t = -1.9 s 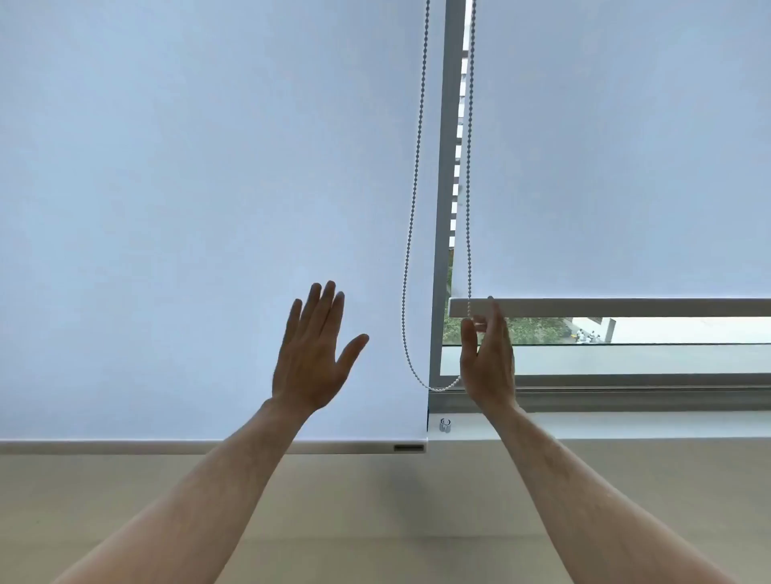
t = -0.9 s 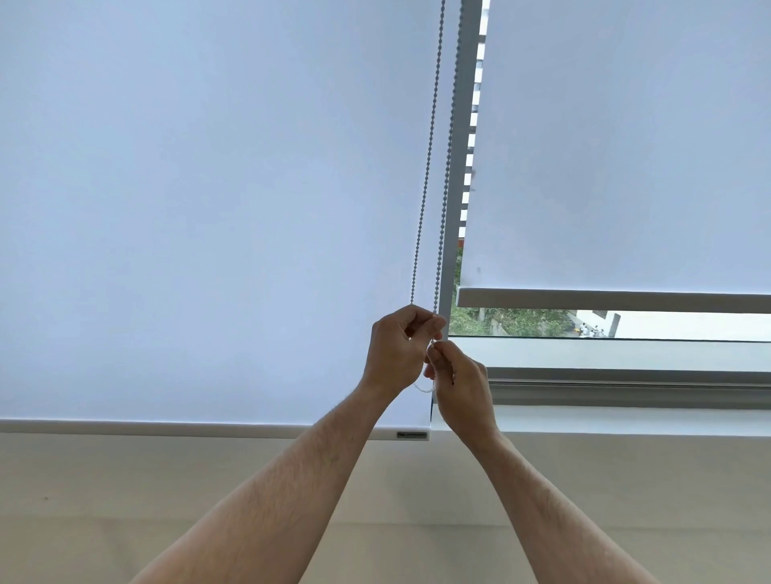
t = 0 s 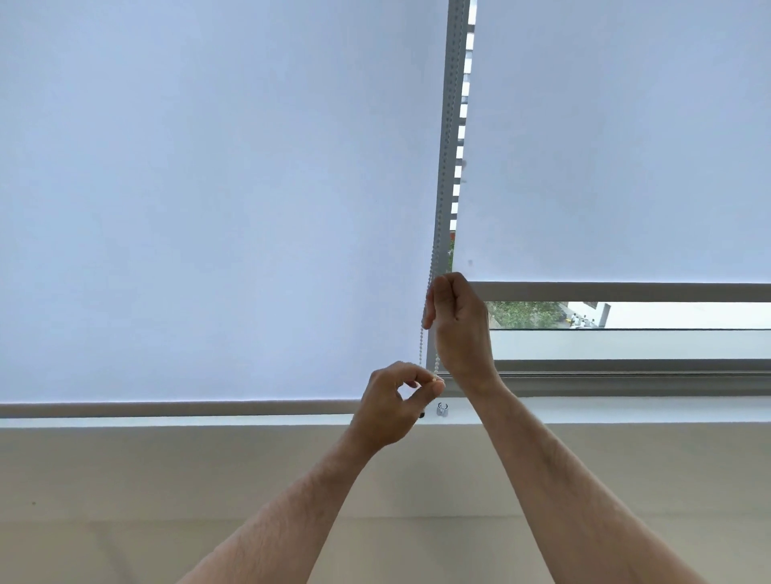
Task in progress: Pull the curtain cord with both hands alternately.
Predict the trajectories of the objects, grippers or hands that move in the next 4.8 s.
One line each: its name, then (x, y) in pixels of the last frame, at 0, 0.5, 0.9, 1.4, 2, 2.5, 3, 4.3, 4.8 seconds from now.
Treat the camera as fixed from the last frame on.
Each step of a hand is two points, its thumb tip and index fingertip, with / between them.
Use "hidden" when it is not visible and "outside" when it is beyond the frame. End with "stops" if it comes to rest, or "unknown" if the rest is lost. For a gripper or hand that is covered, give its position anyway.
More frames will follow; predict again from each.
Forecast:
white beaded cord loop: (436, 235) (432, 223) (425, 216) (433, 205) (426, 196) (423, 188) (432, 174) (424, 161) (426, 159)
white roller blind: (217, 205) (219, 190) (216, 175) (204, 161) (191, 140) (176, 113) (169, 90) (176, 50) (178, 35)
left hand: (440, 380)/(439, 380) (441, 274)/(449, 275) (427, 328)/(431, 335) (427, 359)/(428, 369) (416, 243)/(425, 251) (417, 296)/(417, 309) (419, 331)/(418, 345) (417, 297)/(418, 307) (388, 235)/(402, 248)
right hand: (440, 278)/(430, 300) (433, 331)/(424, 356) (463, 300)/(434, 320) (426, 245)/(413, 268) (413, 316)/(403, 340) (438, 224)/(414, 243) (423, 225)/(408, 238) (413, 180)/(395, 190) (414, 230)/(399, 248)

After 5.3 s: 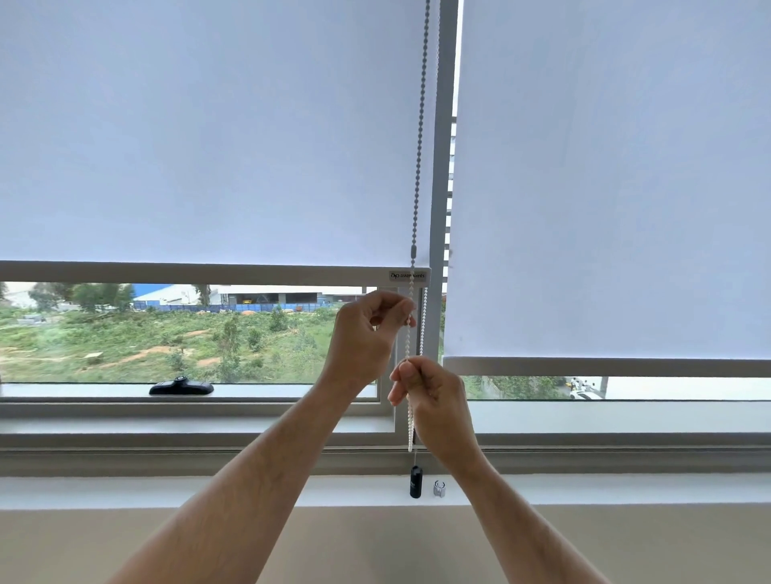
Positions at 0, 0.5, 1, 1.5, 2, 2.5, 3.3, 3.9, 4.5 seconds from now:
white beaded cord loop: (417, 241) (419, 232) (439, 251) (437, 243) (413, 223) (415, 224) (440, 201) (431, 192) (436, 160)
white roller blind: (217, 138) (212, 125) (205, 111) (210, 93) (195, 56) (179, 22) outside outside outside
left hand: (411, 304)/(416, 310) (411, 348)/(414, 351) (427, 384)/(432, 391) (402, 273)/(416, 279) (415, 276)/(422, 288) (422, 332)/(425, 352) (443, 183)/(453, 201) (444, 257)/(450, 269) (407, 211)/(426, 246)
right hand: (402, 365)/(392, 382) (439, 278)/(411, 274) (431, 262)/(417, 281) (422, 317)/(409, 341) (444, 320)/(406, 338) (423, 195)/(405, 222) (423, 283)/(411, 313) (467, 105)/(433, 147) (453, 110)/(432, 147)

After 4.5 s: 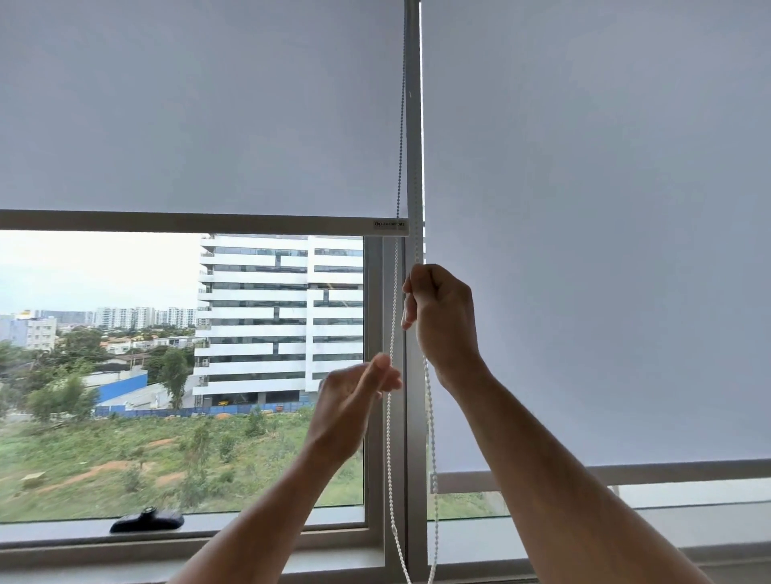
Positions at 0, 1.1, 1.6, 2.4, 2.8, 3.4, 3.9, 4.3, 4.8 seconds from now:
white beaded cord loop: (407, 307) (409, 270) (408, 277) (402, 254) (394, 241) (402, 226) (408, 198) (405, 209) (414, 183)
white roller blind: (202, 114) (174, 38) (170, 27) outside outside outside outside outside outside
left hand: (386, 351)/(404, 374) (407, 322)/(412, 331) (414, 367)/(420, 379) (395, 226)/(405, 238) (393, 246)/(398, 256) (409, 310)/(412, 325) (375, 225)/(394, 258) (403, 167)/(414, 185) (420, 195)/(423, 209)
right hand: (418, 271)/(404, 298) (441, 278)/(419, 279) (411, 259)/(394, 264) (397, 318)/(384, 337) (444, 274)/(407, 293) (409, 185)/(387, 202) (408, 204)/(390, 233) (402, 256)/(386, 288) (457, 179)/(409, 204)

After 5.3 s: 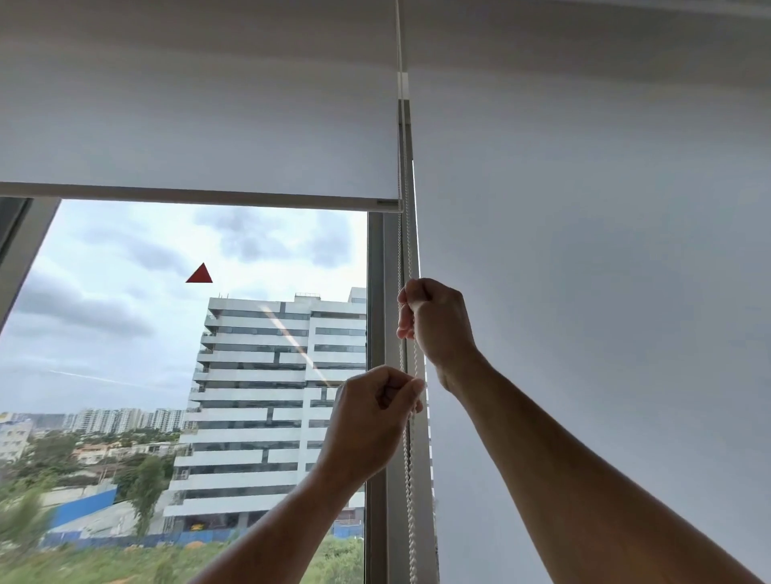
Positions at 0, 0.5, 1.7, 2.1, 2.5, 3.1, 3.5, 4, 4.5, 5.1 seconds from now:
white beaded cord loop: (412, 337) (410, 326) (410, 310) (411, 292) (409, 297) (423, 299) (423, 290) (414, 287) stops
white roller blind: (199, 101) (209, 93) (197, 67) (203, 59) (196, 53) (197, 46) (194, 41) (212, 37) (212, 31) (191, 18)
left hand: (419, 380)/(422, 400) (388, 283)/(404, 306) (426, 355)/(421, 371) (382, 300)/(396, 322) (409, 268)/(417, 287) (433, 327)/(442, 348) (431, 357)/(443, 378) (396, 264)/(411, 286) (425, 291)/(434, 304) (433, 334)/(441, 354)
right hand: (415, 288)/(396, 306) (410, 331)/(395, 359) (413, 269)/(397, 297) (411, 298)/(396, 329) (400, 332)/(387, 367) (425, 261)/(405, 285) (428, 282)/(408, 288) (420, 312)/(407, 337) (439, 321)/(407, 350) (421, 289)/(406, 296)

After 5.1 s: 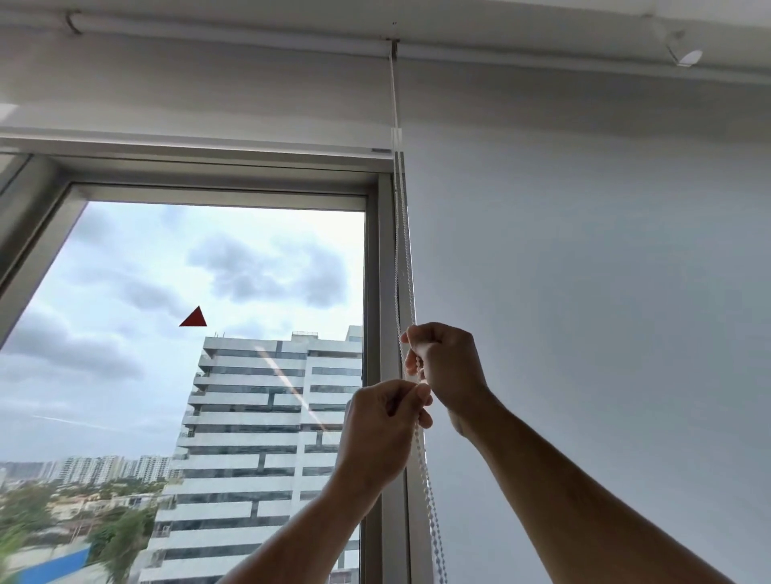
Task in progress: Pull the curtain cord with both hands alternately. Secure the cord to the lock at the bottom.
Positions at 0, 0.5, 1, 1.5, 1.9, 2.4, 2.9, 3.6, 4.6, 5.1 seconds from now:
white beaded cord loop: (411, 331) (410, 360) (409, 473) (426, 578) outside outside outside outside outside outside
white roller blind: (196, 89) (213, 108) hidden hidden hidden hidden hidden hidden hidden hidden
left hand: (428, 385)/(436, 407) (424, 423)/(433, 434) (428, 532)/(424, 513) outside outside outside outside outside outside outside
right hand: (415, 338)/(399, 346) (408, 369)/(399, 367) (411, 471)/(406, 463) outside outside outside outside outside outside outside

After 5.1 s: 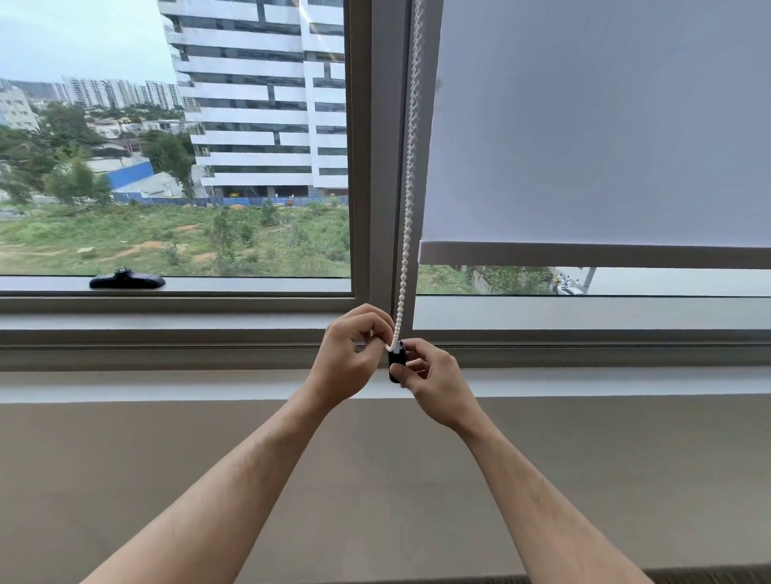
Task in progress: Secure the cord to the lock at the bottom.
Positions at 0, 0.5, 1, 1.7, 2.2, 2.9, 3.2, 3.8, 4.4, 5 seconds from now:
white beaded cord loop: (408, 187) (384, 185) (382, 185) (415, 189) (399, 195) (406, 193) (411, 195) (405, 186) (401, 181) (402, 177)
black cord lock: (398, 364) (384, 362) (375, 359) (377, 333) (372, 337) (376, 333) (377, 335) (373, 332) (369, 329) (367, 330)
small metal clip: (415, 381) (415, 381) (415, 381) (415, 381) (415, 381) (417, 380) (414, 378) (402, 306) (388, 300) (379, 305)
left hand: (371, 341)/(386, 349) (366, 345)/(384, 350) (369, 339)/(381, 330) (390, 342)/(393, 318) (386, 340)/(389, 318) (390, 342)/(393, 316) (391, 346)/(394, 318) (388, 341)/(391, 310) (388, 335)/(391, 305) (388, 333)/(393, 310)
right hand: (392, 365)/(390, 351) (379, 361)/(376, 344) (370, 357)/(369, 339) (374, 345)/(376, 332) (414, 354)/(417, 347) (412, 386)/(421, 380) (410, 382)/(415, 380) (398, 314)/(405, 309) (398, 307)/(388, 294) (387, 309)/(373, 291)

